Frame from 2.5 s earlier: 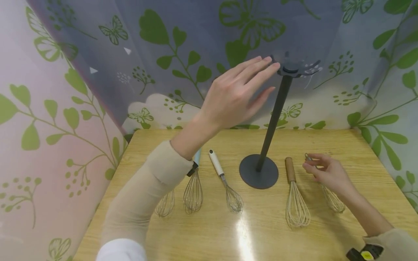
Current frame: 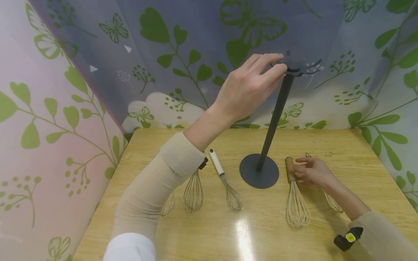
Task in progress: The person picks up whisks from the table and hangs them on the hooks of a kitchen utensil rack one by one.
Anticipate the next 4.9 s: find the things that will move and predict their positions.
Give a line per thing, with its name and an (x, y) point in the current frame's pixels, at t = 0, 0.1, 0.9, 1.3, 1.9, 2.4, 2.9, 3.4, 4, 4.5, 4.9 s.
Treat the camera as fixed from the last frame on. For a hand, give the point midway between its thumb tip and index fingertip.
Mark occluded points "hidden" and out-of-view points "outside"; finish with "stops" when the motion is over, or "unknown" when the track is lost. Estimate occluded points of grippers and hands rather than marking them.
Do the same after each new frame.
wooden-handled whisk: (294, 188) (294, 188) (294, 188) (294, 189) (294, 189) (294, 187) (294, 185) (293, 183) (293, 180) (295, 176) (300, 171)
right hand: (290, 161) (289, 162) (286, 164) (286, 166) (285, 167) (287, 165) (287, 162) (285, 157) (286, 152) (289, 149) (294, 144)

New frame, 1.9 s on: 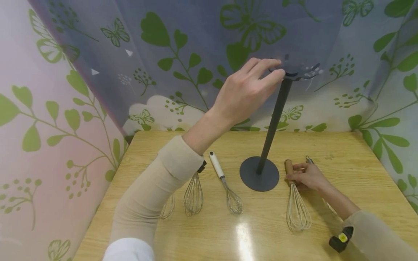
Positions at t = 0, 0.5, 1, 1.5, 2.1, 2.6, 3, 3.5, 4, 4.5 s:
wooden-handled whisk: (294, 191) (295, 190) (294, 188) (293, 186) (293, 183) (295, 179) (300, 174) (302, 170) (308, 161) (312, 149)
right hand: (285, 170) (287, 167) (287, 164) (285, 160) (286, 155) (289, 151) (293, 146) (296, 142) (304, 135) (310, 124)

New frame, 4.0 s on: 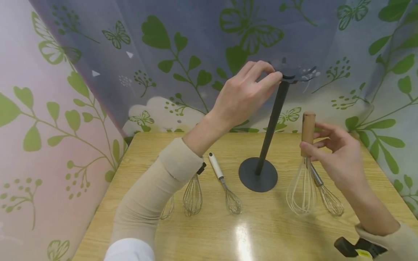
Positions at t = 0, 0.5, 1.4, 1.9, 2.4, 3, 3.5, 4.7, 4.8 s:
wooden-handled whisk: (305, 160) (309, 149) (320, 133) (319, 127) (317, 124) (315, 123) stops
right hand: (302, 135) (307, 124) (319, 108) (317, 103) (316, 100) (311, 100) (310, 100) stops

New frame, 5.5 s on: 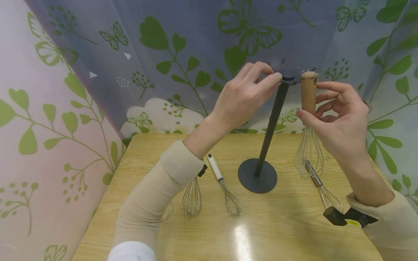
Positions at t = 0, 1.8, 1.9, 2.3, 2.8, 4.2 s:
right hand: (303, 101) (296, 101) (296, 102) (298, 102) (305, 106) (311, 129)

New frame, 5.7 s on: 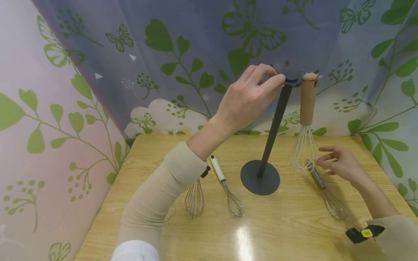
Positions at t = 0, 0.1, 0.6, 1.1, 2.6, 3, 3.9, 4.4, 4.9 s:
steel-handled whisk: (324, 188) (324, 188) (324, 188) (324, 188) (323, 189) (323, 189) (326, 187) (328, 184) (327, 178)
right hand: (312, 153) (312, 154) (312, 157) (313, 162) (309, 170) (309, 170) (310, 168) (312, 162) (311, 156)

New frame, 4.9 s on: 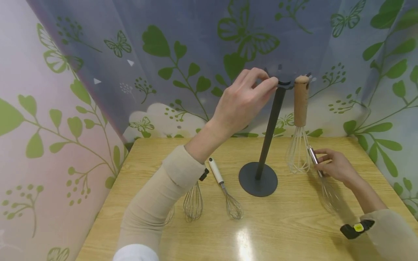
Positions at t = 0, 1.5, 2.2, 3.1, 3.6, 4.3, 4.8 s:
steel-handled whisk: (322, 178) (316, 163) (314, 158) (311, 151) (311, 146) (308, 142) (309, 136)
right hand: (308, 157) (307, 143) (309, 138) (306, 132) (306, 129) (305, 123) (305, 119)

